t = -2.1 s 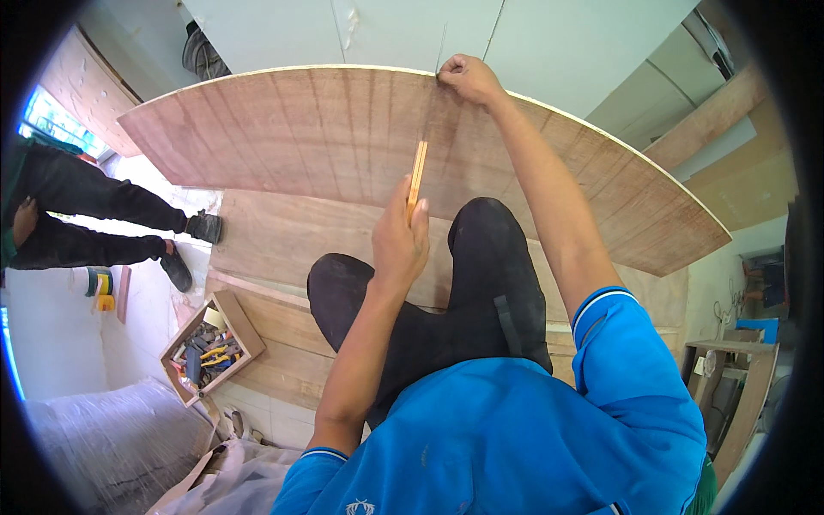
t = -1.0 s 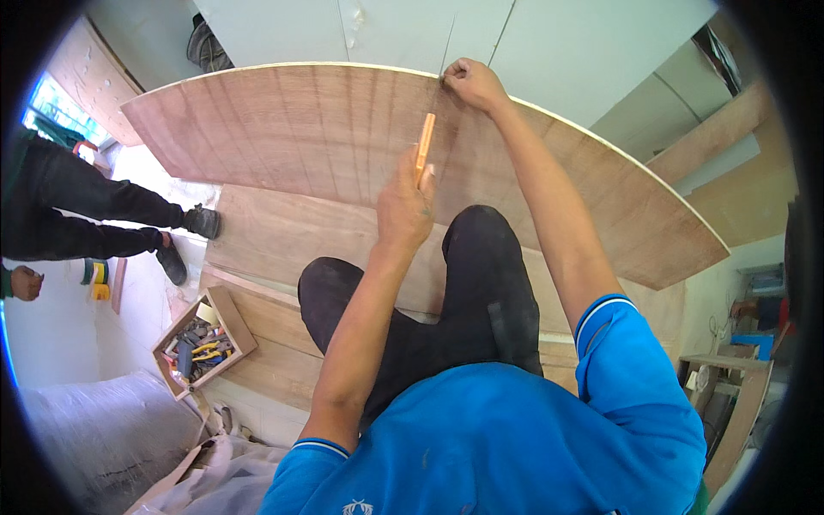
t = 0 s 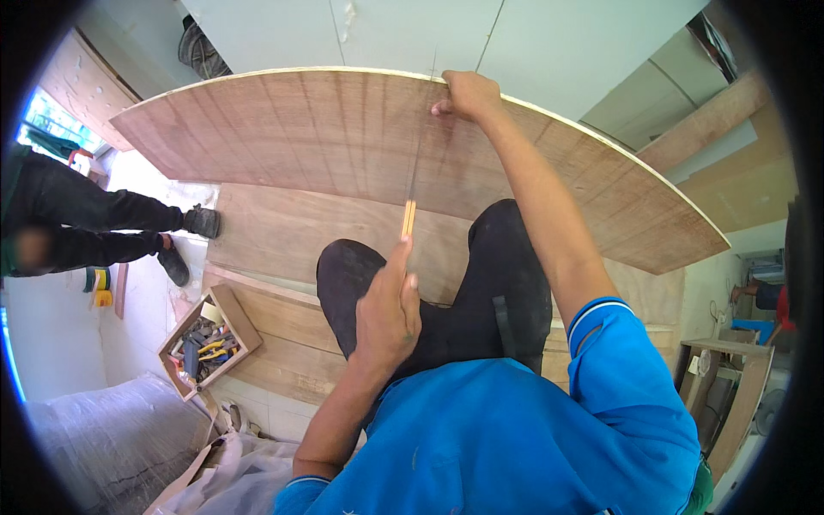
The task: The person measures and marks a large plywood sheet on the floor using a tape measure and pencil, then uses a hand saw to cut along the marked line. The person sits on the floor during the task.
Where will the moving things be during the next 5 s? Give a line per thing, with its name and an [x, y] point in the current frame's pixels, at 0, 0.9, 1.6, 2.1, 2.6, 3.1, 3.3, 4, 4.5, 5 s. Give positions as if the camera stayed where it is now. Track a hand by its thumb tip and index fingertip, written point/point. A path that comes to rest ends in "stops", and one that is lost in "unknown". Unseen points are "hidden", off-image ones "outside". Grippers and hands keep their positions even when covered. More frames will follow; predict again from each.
hand saw with wooden handle: [411, 206] [415, 186] [417, 173] [426, 146] [429, 113] [434, 94] [414, 221] [422, 193] [418, 213] [425, 214]
left hand: [412, 273]/[403, 232] [411, 264]/[401, 225] [414, 242]/[404, 200] [424, 216]/[416, 179] [434, 175]/[423, 134] [435, 152]/[425, 115] [415, 276]/[408, 235] [422, 247]/[414, 208] [419, 260]/[409, 221] [423, 262]/[415, 223]

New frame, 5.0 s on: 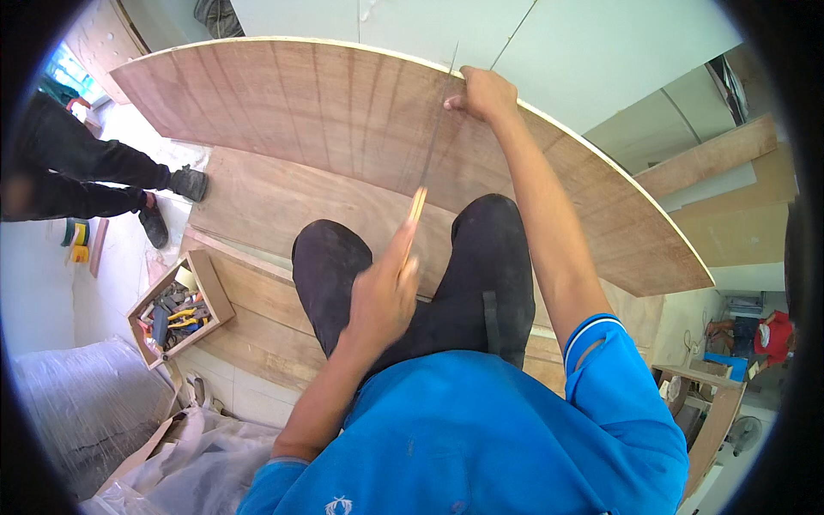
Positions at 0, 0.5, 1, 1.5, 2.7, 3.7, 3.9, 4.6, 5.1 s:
hand saw with wooden handle: [421, 194] [417, 201] [406, 223] [388, 227] [419, 125] [412, 176] [438, 69] [411, 215] [413, 197]
left hand: [412, 244]/[409, 203] [413, 256]/[409, 208] [399, 279]/[392, 233] [383, 282]/[378, 240] [411, 181]/[407, 144] [407, 223]/[403, 183] [433, 120]/[428, 84] [407, 270]/[403, 227] [406, 247]/[402, 200]

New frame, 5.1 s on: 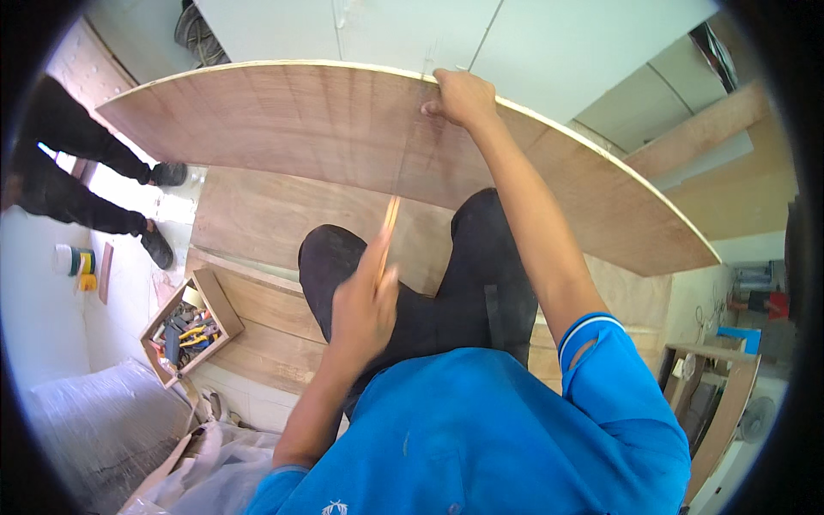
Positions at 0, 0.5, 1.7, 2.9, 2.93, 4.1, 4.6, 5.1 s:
hand saw with wooden handle: [394, 203] [396, 201] [381, 211] [408, 73] [410, 73] [403, 119] [404, 89] [404, 89]
left hand: [393, 253]/[383, 207] [392, 256]/[383, 215] [383, 260]/[374, 219] [407, 125]/[400, 97] [410, 110]/[404, 84] [402, 180]/[392, 146] [402, 147]/[393, 116] [401, 143]/[391, 114]

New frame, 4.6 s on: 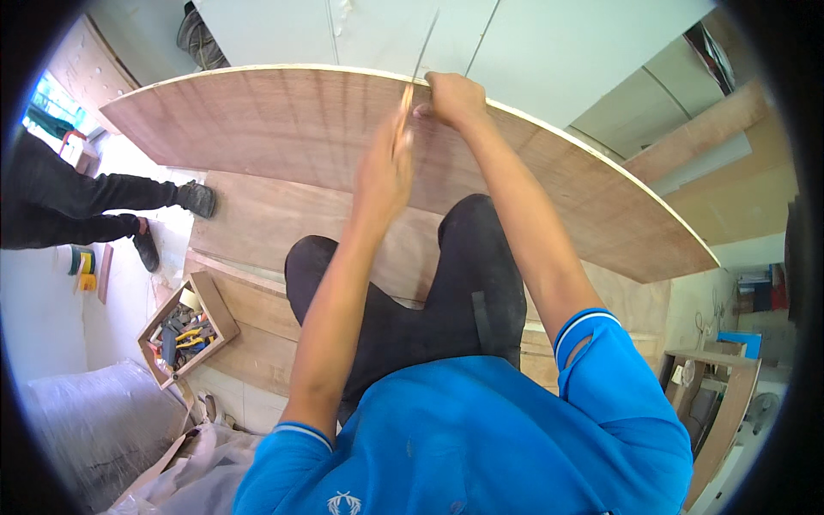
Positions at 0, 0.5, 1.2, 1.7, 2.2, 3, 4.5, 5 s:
hand saw with wooden handle: [408, 94] [408, 94] [387, 204] [405, 153] [405, 115] [394, 175] [378, 225] [382, 205]
left hand: [403, 151]/[396, 121] [402, 147]/[394, 118] [380, 269]/[373, 230] [395, 218]/[387, 178] [405, 171]/[398, 139] [388, 221]/[384, 185] [379, 269]/[373, 232] [381, 256]/[374, 218]

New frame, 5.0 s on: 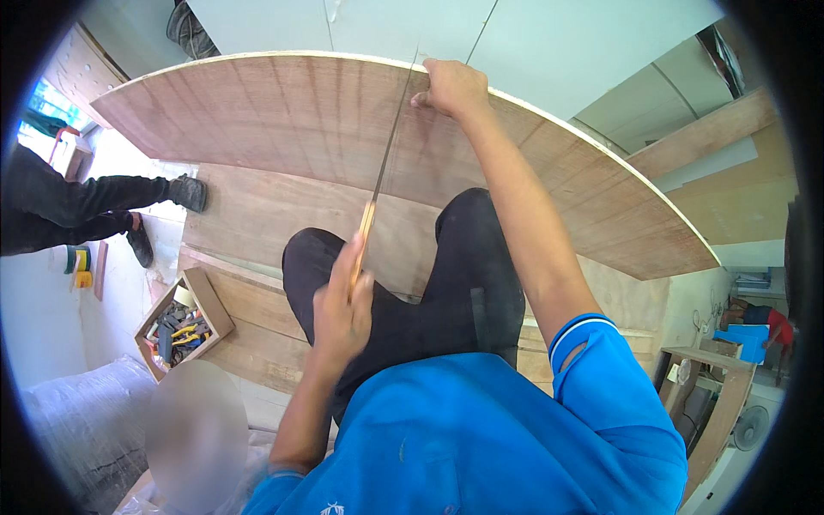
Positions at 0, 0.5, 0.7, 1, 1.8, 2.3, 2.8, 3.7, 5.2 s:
hand saw with wooden handle: [369, 209] [381, 189] [381, 188] [391, 149] [389, 141] [385, 178] [371, 214] [386, 177] [389, 78]
left hand: [369, 263]/[361, 222] [375, 248]/[366, 206] [373, 243]/[364, 202] [383, 211]/[374, 170] [382, 194]/[374, 157] [382, 224]/[374, 183] [370, 261]/[362, 220] [376, 241]/[369, 198] [401, 122]/[391, 85]

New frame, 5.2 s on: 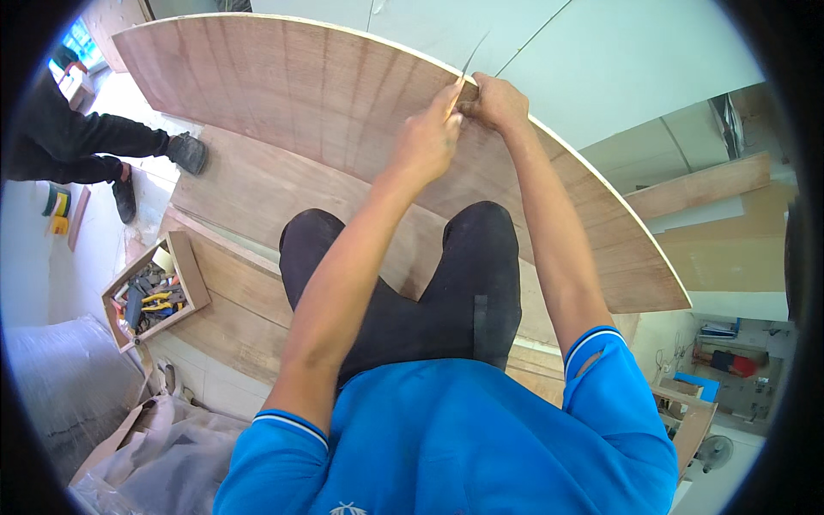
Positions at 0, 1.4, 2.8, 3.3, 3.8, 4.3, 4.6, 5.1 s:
hand saw with wooden handle: [458, 86] [422, 183] [426, 184] [431, 162] [443, 149] [446, 130] [441, 135] [429, 166]
left hand: [458, 127]/[457, 93] [413, 225]/[419, 180] [410, 236]/[412, 193] [414, 212]/[417, 170] [420, 200]/[425, 158] [428, 175]/[435, 137] [423, 180]/[428, 141] [416, 209]/[418, 168]

